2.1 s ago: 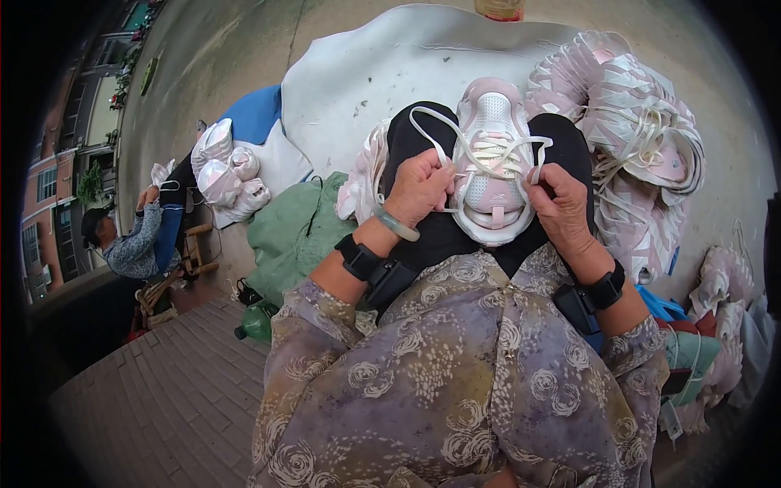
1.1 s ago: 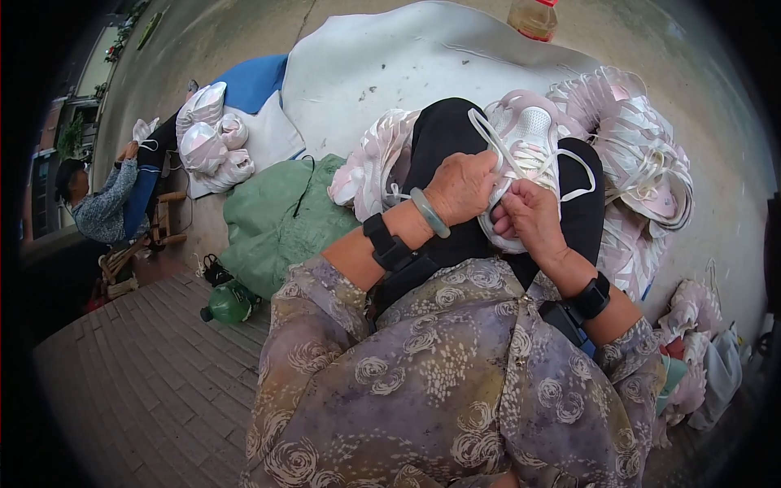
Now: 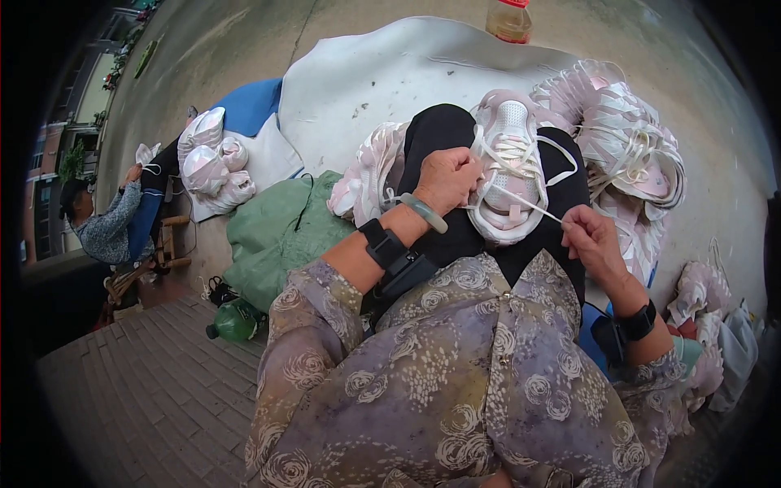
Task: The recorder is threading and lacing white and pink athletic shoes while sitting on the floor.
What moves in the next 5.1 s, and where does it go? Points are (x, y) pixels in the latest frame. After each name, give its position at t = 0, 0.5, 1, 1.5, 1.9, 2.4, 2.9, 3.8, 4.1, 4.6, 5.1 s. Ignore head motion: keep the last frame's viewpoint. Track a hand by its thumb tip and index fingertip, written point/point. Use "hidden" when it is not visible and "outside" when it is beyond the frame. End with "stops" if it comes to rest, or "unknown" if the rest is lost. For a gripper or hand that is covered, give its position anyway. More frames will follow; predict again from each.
white and pink laced shoe upper: (506, 167) (507, 160) (497, 155) (496, 165) (498, 167) (510, 169) (511, 173) (498, 161) (500, 161) (503, 160) (504, 215)
white and pink unlaced shoe upper: hidden hidden hidden hidden hidden (367, 173) (381, 165) (386, 160) (384, 150) (423, 179) (473, 138)
left hand: (482, 163)/(478, 177) (516, 195)/(514, 193) (522, 192)/(522, 195) (447, 199)/(440, 210) (401, 193)/(401, 203) (367, 185)/(366, 185) (361, 163)/(358, 165) (351, 156)/(347, 167) (327, 175)/(348, 152) (375, 220)/(391, 202) (452, 133)/(457, 129)
right hand: (556, 224)/(554, 230) (551, 190)/(552, 199) (532, 179)/(537, 191) (523, 194)/(530, 179) (540, 178)/(539, 179) (582, 174)/(579, 190) (556, 201)/(557, 183) (540, 180)/(541, 162) (542, 182)/(543, 164) (539, 179)/(541, 161) (516, 201)/(516, 169)

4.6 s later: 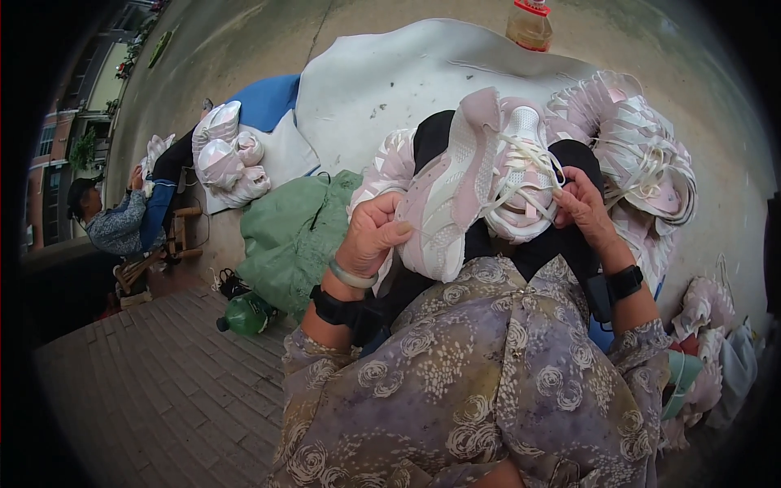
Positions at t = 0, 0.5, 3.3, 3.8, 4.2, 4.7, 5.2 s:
white and pink laced shoe upper: (522, 171) (524, 228) hidden hidden hidden hidden hidden
white and pink unlaced shoe upper: (449, 189) (499, 153) (525, 195) (522, 184) stops
left hand: (402, 228)/(416, 210) (482, 148)/(485, 144) (462, 228)/(449, 232) (493, 216)/(466, 220) (498, 210)/(472, 214) (505, 202)/(482, 196) (499, 211)/(478, 199)
right hand: (556, 191)/(558, 173) (537, 215)/(536, 183) (574, 238)/(551, 210) (568, 198)/(562, 194) (571, 195)/(575, 182) (546, 204)/(556, 172) (533, 212)/(549, 176)

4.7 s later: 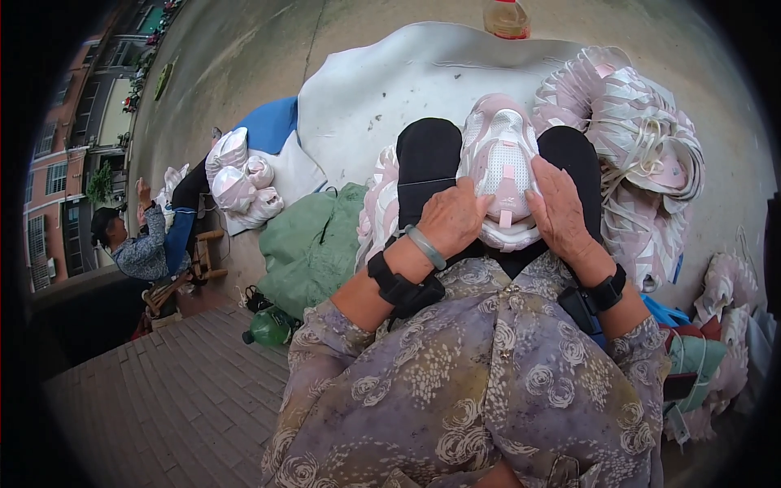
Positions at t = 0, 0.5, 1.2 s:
left hand: (488, 198)/(466, 196) (484, 208)/(464, 199) (462, 217)/(455, 198)
right hand: (531, 195)/(537, 161) (519, 205)/(531, 167) (627, 164)/(625, 160)

